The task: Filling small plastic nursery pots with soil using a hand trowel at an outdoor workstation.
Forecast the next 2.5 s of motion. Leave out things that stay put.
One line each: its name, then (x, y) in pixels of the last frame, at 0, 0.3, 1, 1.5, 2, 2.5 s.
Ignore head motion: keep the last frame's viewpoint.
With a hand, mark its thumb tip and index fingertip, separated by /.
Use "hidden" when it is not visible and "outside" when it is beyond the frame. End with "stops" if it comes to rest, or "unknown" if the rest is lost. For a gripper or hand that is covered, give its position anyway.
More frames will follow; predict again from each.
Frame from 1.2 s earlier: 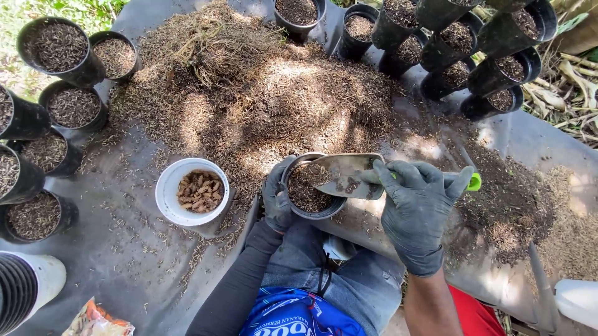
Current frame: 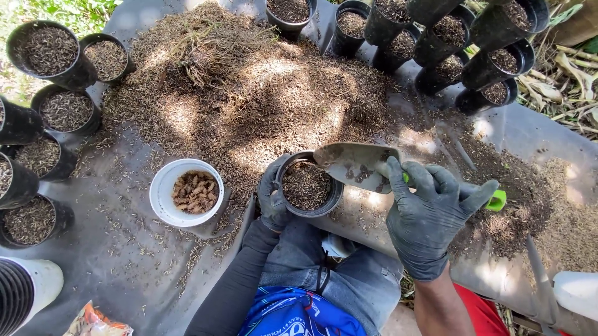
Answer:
metal hand trowel with green handle: (392, 175) (446, 176) (404, 183) (384, 183) (383, 177) (423, 193)
left hand: (282, 191)/(285, 161) (280, 194)/(285, 159) (270, 194)/(281, 160) (275, 192)/(284, 160) (284, 177)/(287, 159) (281, 195)/(283, 161)
right hand: (410, 182)/(386, 164) (538, 204)/(490, 179) (409, 190)/(413, 178) (391, 182)/(386, 170) (401, 187)/(377, 171) (510, 213)/(475, 191)

